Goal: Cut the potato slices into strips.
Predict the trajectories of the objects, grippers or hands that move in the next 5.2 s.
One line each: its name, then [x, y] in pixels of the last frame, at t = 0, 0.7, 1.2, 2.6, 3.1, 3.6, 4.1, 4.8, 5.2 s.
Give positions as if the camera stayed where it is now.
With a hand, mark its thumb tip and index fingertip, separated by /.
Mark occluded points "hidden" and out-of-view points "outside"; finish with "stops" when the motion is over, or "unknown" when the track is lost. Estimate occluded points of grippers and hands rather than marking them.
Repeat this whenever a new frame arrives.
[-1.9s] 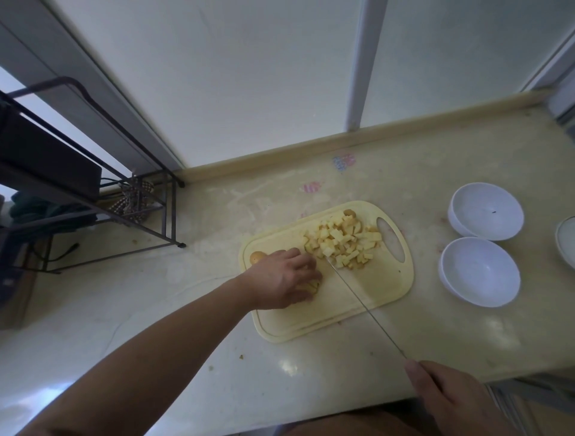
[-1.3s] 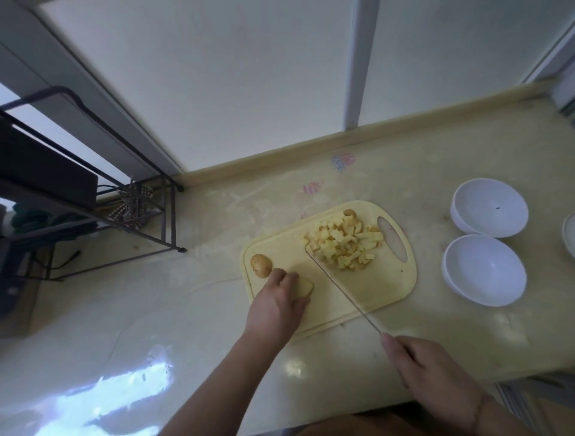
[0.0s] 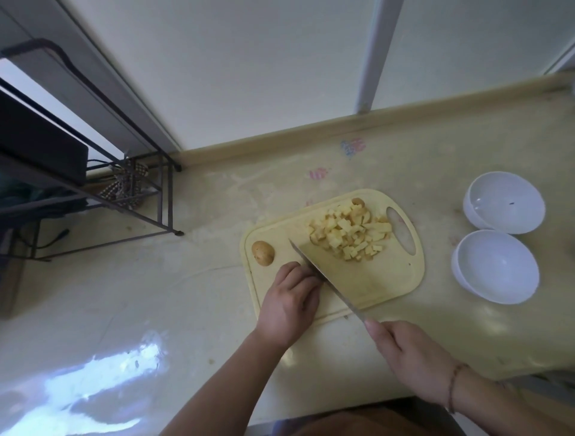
cleaver with dark wooden handle: [334, 288] [333, 297] [325, 278] [322, 324] [327, 345] [349, 293] [367, 262] [339, 286] [329, 304]
stack of potato slices: [314, 276] [313, 278] hidden [317, 269] [317, 269] [318, 260] hidden hidden hidden
left hand: [316, 286]/[319, 280] [309, 289]/[312, 283] [310, 291]/[312, 285] [247, 296]/[246, 280] [242, 292]/[243, 280] [240, 287]/[246, 279] [272, 259]/[259, 238] [315, 301]/[311, 293] [317, 298]/[310, 290]
right hand: [366, 319]/[393, 352] [375, 335]/[391, 366] [360, 308]/[377, 343] [383, 391]/[385, 378] [364, 376]/[383, 371] [376, 334]/[387, 337] [403, 272]/[409, 314] [366, 312]/[391, 342] [360, 330]/[390, 361]

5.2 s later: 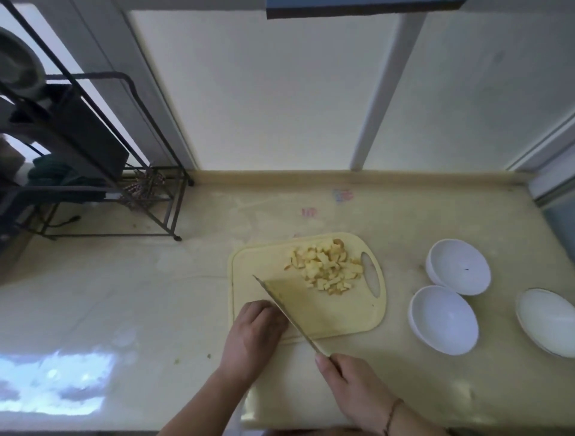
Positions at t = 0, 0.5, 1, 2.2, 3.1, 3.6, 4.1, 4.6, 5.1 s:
cleaver with dark wooden handle: [294, 323] [290, 330] [321, 305] [304, 317] [295, 317] [293, 325] [287, 310] [286, 323] [283, 306]
rounded potato end piece with skin: hidden [273, 308] [280, 314] [278, 319] [277, 308] [276, 310] [276, 317] [275, 315] [272, 320]
left hand: [285, 318]/[281, 311] [279, 325]/[278, 314] [280, 286]/[270, 288] [277, 331]/[274, 317] [276, 324]/[280, 315] [275, 320]/[277, 313] [271, 322]/[271, 313] [270, 322]/[273, 315] [270, 323]/[271, 319]
right hand: [315, 350]/[336, 384] [314, 361]/[335, 393] [346, 351]/[355, 346] [339, 325]/[359, 361] [323, 347]/[341, 379] [326, 357]/[349, 391] [314, 336]/[335, 367] [318, 354]/[344, 386] [310, 329]/[331, 366]

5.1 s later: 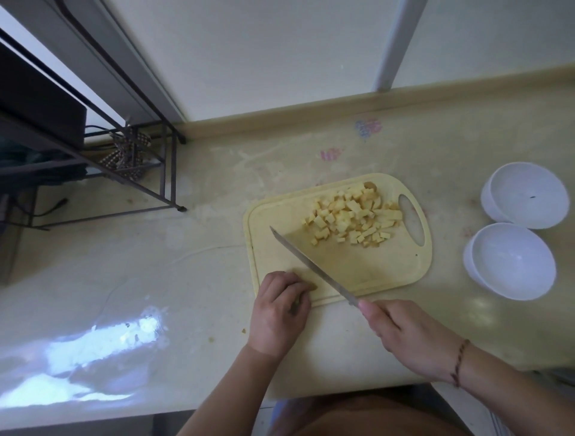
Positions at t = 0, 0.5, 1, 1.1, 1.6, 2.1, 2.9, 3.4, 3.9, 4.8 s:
cleaver with dark wooden handle: [322, 273] [316, 291] [297, 281] [298, 286] [365, 272] [375, 271] [333, 291] [330, 291] [376, 248] [380, 253]
rounded potato end piece with skin: [306, 285] [308, 283] [305, 282] [300, 280] [308, 281] [313, 279] [312, 296] [312, 288] [313, 279] [308, 276]
left hand: [305, 289]/[306, 285] [301, 288]/[303, 284] [300, 290]/[303, 285] [293, 294]/[296, 289] [303, 282]/[306, 267] [305, 272]/[316, 269] [291, 268]/[315, 266] [274, 250]/[314, 256] [299, 277]/[308, 250] [282, 312]/[282, 258]
right hand: [362, 299]/[387, 332] [364, 325]/[394, 352] [336, 310]/[364, 337] [341, 318]/[372, 343] [413, 315]/[432, 337] [429, 316]/[439, 341] [383, 327]/[396, 369] [383, 320]/[392, 371] [420, 286]/[416, 336] [423, 287]/[429, 334]

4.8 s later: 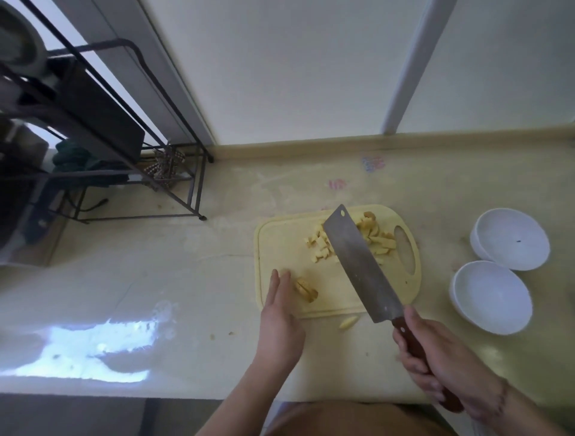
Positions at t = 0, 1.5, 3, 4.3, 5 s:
cleaver with dark wooden handle: [367, 272] [367, 270] [303, 282] [286, 278] [282, 285]
rounded potato end piece with skin: [305, 289] [308, 292] [298, 274] [294, 280] [291, 286]
left hand: [278, 318]/[284, 270] [303, 305]/[304, 297] [295, 286]/[297, 278] [294, 287]/[291, 283] [284, 292]/[282, 292]
right hand: [400, 305]/[403, 349] [406, 296]/[418, 335] [336, 312]/[351, 339] [312, 304]/[327, 329] [313, 315]/[333, 343]

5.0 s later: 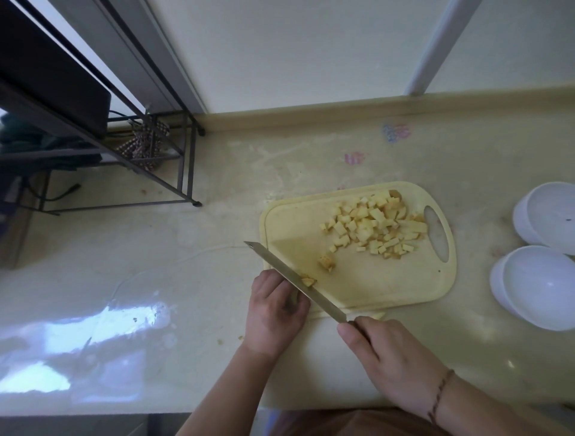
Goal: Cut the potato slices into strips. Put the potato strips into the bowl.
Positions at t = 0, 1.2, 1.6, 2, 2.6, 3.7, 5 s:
cleaver with dark wooden handle: [303, 287] [352, 262] [378, 294] [382, 303] [477, 236] [453, 242] [420, 265]
pile of chopped potato pieces: [376, 225] [376, 225] [376, 225] [376, 225] [376, 225] [376, 225] [398, 240]
left hand: [299, 288]/[297, 289] [306, 274]/[316, 260] [354, 280]/[337, 282] [356, 243]/[347, 237] [400, 255]/[384, 206] [397, 257]/[383, 199] [395, 246]/[394, 210]
right hand: [346, 326]/[368, 353] [388, 308]/[406, 314] [385, 327]/[403, 298] [401, 356]/[406, 318] [487, 274]/[475, 282] [452, 285]/[457, 300] [448, 302]/[449, 326]

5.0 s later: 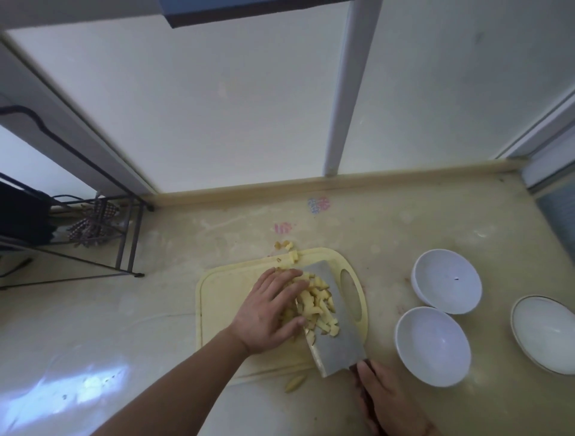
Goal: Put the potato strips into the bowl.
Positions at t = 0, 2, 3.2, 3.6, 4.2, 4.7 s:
cleaver with dark wooden handle: [333, 327] hidden [513, 422] [517, 428] [388, 333] [342, 302]
pile of chopped potato pieces: [314, 304] [458, 359] [433, 343] stops
left hand: [305, 312]/[305, 278] [459, 364]/[465, 359] [513, 423]/[522, 348] [472, 364]/[474, 322] [337, 311]/[339, 285] [306, 285]/[297, 249]

